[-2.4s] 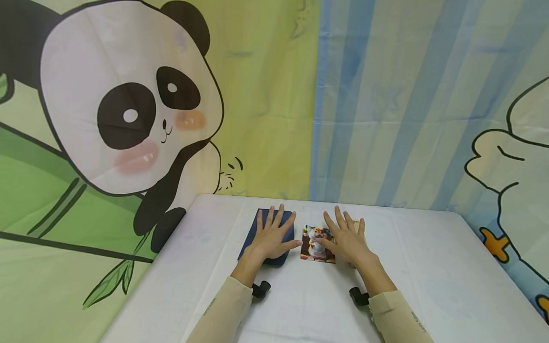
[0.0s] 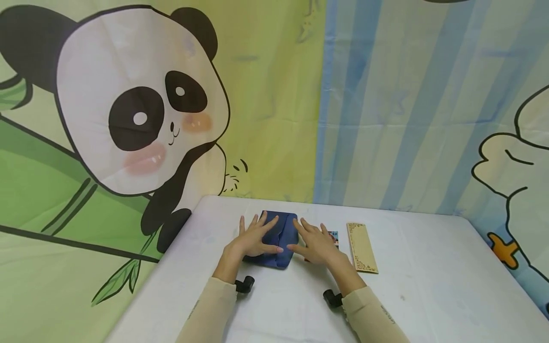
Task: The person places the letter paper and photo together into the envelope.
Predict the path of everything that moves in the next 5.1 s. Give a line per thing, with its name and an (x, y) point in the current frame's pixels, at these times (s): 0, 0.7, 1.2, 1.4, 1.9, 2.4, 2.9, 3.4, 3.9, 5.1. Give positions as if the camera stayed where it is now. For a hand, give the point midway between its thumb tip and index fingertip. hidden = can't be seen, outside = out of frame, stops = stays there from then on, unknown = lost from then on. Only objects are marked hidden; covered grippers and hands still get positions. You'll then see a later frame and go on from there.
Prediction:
left hand: (278, 234) (272, 239) (275, 244) (275, 244) (275, 244) (284, 249) (288, 249) (285, 250) (278, 252) (280, 251)
right hand: (289, 234) (286, 237) (285, 244) (285, 246) (287, 252) stops

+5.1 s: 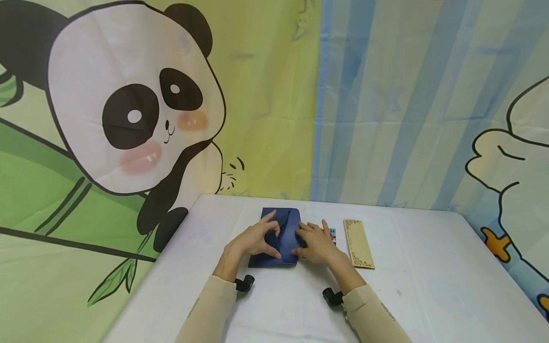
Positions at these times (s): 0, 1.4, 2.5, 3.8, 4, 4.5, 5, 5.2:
colorful photo: (320, 244) (320, 244) (320, 244) (319, 233) (319, 226) (318, 221) stops
right hand: (292, 242) (317, 241) (321, 240) (324, 226) (324, 223) (324, 219) stops

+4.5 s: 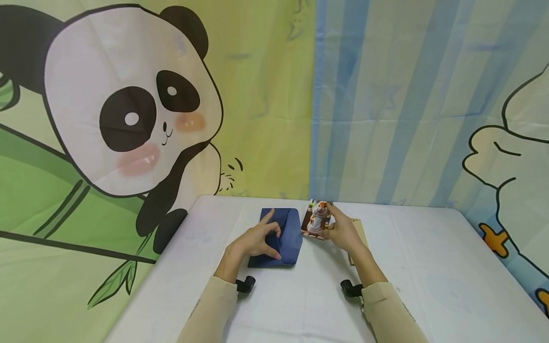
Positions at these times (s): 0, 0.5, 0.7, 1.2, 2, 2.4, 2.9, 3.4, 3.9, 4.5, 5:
colorful photo: (317, 220) (316, 218) (317, 217) (311, 219) (301, 233) (298, 232) (290, 235) (287, 235) (285, 236) stops
right hand: (323, 218) (320, 216) (321, 215) (317, 217) (308, 231) (303, 230) (294, 232) (289, 233) (283, 236) stops

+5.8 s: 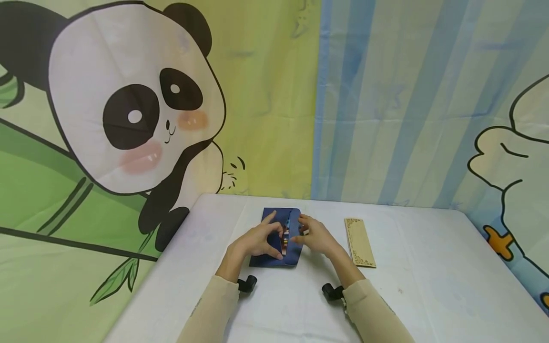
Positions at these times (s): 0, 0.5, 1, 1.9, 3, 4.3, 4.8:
folded tan letter paper: (360, 242) (360, 242) (360, 242) (360, 242) (354, 239) (333, 224) (321, 223)
right hand: (293, 228) (297, 225) (309, 224) (335, 223) (347, 231) (336, 218) (324, 217)

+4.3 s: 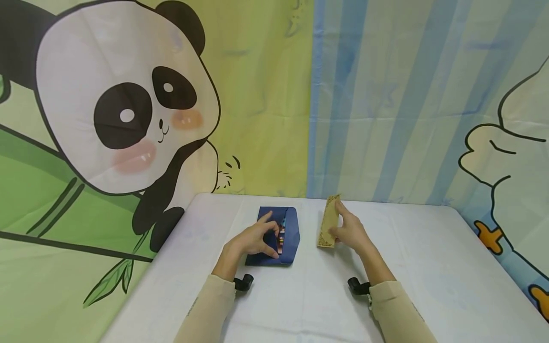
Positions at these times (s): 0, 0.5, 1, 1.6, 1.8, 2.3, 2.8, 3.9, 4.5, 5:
folded tan letter paper: (329, 222) (316, 221) (298, 226) (290, 232) (289, 233) (289, 236) (286, 237) (283, 236) stops
right hand: (331, 216) (319, 215) (301, 223) (293, 228) (292, 229) (292, 232) (285, 234) (283, 233) (280, 233) (277, 233)

